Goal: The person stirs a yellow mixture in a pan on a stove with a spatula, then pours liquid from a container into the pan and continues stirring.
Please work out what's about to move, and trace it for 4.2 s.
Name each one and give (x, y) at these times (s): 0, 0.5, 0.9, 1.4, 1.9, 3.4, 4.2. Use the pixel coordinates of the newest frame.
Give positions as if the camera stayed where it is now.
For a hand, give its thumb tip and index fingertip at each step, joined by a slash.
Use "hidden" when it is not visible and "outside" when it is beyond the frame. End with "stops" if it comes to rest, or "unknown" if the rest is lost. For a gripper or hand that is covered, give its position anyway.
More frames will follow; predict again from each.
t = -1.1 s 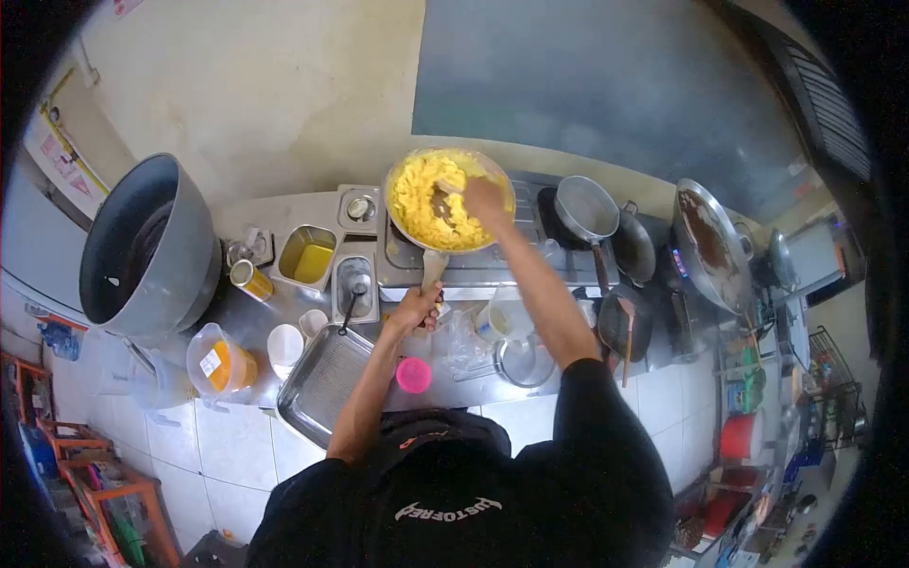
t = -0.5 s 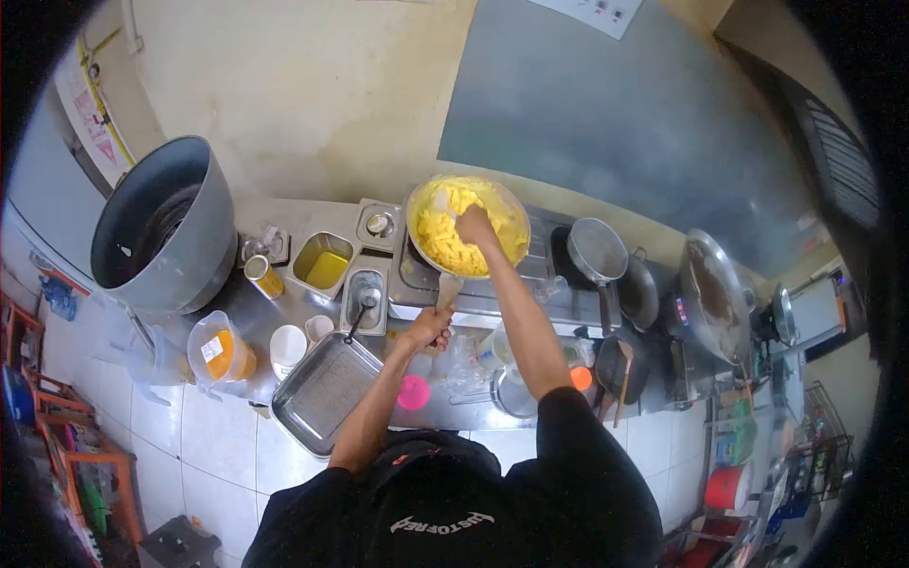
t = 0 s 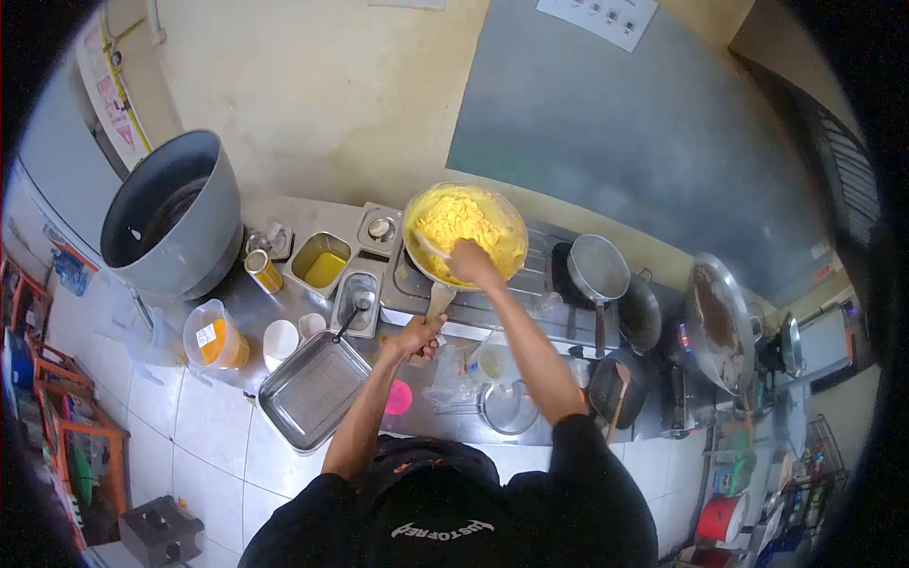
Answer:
light-colored spatula: (433, 248) (455, 263) (498, 258) (467, 248) (485, 234) (473, 225) (460, 239)
right hand: (456, 261)/(463, 259) (469, 271)/(471, 272) (467, 267)/(475, 265) (482, 256)/(485, 254) (502, 238)/(506, 237) (498, 240)/(500, 241) (484, 253)/(488, 251)

